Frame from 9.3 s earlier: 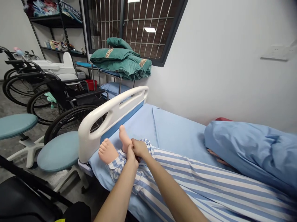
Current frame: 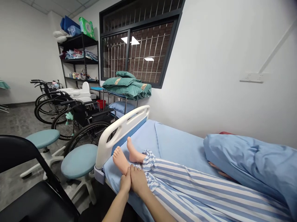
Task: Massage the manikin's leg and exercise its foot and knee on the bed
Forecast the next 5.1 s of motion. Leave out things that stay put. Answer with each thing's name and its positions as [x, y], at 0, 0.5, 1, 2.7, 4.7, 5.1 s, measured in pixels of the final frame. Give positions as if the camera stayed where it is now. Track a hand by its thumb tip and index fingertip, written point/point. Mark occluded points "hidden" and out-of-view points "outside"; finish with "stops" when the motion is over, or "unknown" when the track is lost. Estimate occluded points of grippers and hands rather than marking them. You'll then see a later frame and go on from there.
right hand: [133, 174]/[130, 166] [129, 179]/[130, 169] [129, 179]/[129, 170] [130, 179]/[129, 171] [130, 176]/[130, 168] [131, 176]/[130, 167]

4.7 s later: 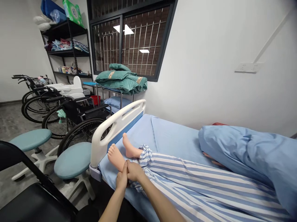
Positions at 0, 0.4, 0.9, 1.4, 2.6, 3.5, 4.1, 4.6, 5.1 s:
manikin's right foot: [129, 149] [129, 149] [128, 143] [129, 148] stops
manikin's left foot: [116, 158] [116, 158] [122, 165] stops
right hand: [127, 173]/[126, 165] [128, 173]/[126, 163] [129, 153]/[131, 148] [128, 154]/[134, 148] stops

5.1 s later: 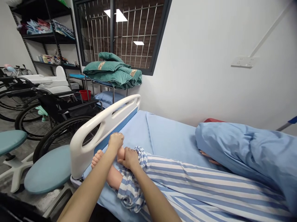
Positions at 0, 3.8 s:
manikin's left foot: [113, 175] [105, 172]
left hand: [120, 139]/[120, 138] [110, 152]/[109, 153]
right hand: [118, 160]/[125, 152] [106, 182]/[108, 170]

